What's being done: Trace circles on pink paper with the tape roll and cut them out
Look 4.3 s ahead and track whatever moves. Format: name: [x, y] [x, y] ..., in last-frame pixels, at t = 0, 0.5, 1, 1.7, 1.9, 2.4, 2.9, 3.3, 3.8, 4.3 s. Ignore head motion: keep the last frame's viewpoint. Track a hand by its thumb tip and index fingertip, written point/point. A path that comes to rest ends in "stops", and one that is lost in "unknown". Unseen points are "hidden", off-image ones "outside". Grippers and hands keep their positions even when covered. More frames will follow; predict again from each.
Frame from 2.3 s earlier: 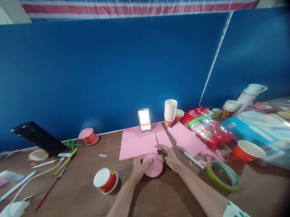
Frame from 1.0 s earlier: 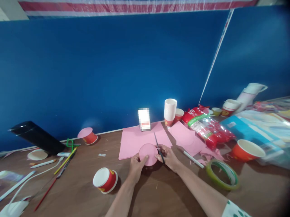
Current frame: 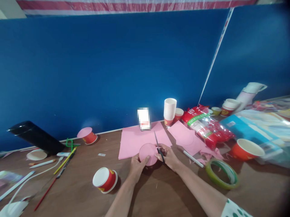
left hand: [150, 157]/[149, 156] [148, 155]/[148, 153] [145, 153]/[146, 150] [143, 152]/[144, 149] [143, 152]/[144, 149] [143, 152]/[144, 148] [143, 152]/[145, 149] stops
right hand: [154, 157]/[154, 147] [154, 157]/[154, 148] [155, 154]/[153, 150] [155, 158]/[152, 154] stops

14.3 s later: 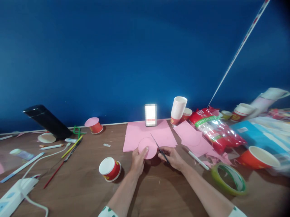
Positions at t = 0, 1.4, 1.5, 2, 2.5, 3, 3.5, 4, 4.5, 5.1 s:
pink paper circle: [148, 148] [148, 145] [148, 145] [150, 149] [154, 148] [156, 147] [156, 147] [156, 146] stops
black-handled scissors: [160, 149] [164, 145] [162, 144] [164, 146] [164, 146] [165, 144] [164, 145] [166, 145] stops
left hand: [148, 147]/[149, 143] [148, 147]/[148, 143] [148, 147]/[148, 143] [151, 150]/[148, 142] [153, 151]/[152, 146] [153, 150]/[152, 150] [154, 151]/[153, 153] [154, 151]/[152, 151] stops
right hand: [158, 154]/[156, 152] [160, 149]/[164, 148] [159, 150]/[164, 148] [161, 150]/[162, 143] [160, 150]/[162, 142] [161, 148]/[164, 142] stops

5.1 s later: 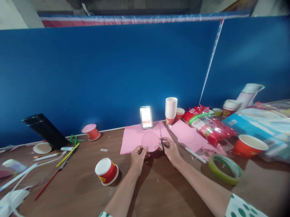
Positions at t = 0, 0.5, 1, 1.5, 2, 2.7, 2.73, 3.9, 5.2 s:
pink paper circle: [150, 142] [148, 140] [141, 136] [139, 136] [137, 135] [137, 136] [137, 136] hidden [133, 135]
black-handled scissors: [162, 140] [161, 141] [157, 144] [155, 145] [156, 144] [157, 144] [157, 144] [154, 147] [154, 149]
left hand: [148, 147]/[147, 150] [146, 145]/[145, 148] [141, 143]/[139, 144] stops
right hand: [157, 144]/[160, 140] [157, 144]/[159, 141] [154, 149]/[155, 144] [153, 152]/[154, 145] [154, 149]/[154, 144] [154, 148]/[154, 142] [154, 148]/[154, 142] [153, 151]/[152, 145] [152, 155]/[153, 152]

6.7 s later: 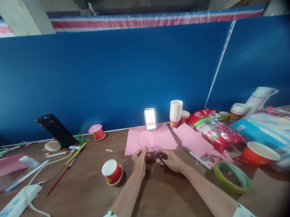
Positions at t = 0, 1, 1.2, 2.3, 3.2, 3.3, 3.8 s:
black-handled scissors: [157, 153] [157, 153] [157, 153] [157, 153] [157, 153] [157, 153] [165, 143]
right hand: [157, 161]/[155, 156] [157, 160]/[155, 156] [156, 160]/[155, 156] [156, 159]/[156, 157] [155, 161]/[155, 156] [156, 161]/[155, 155] [167, 148]/[167, 142]

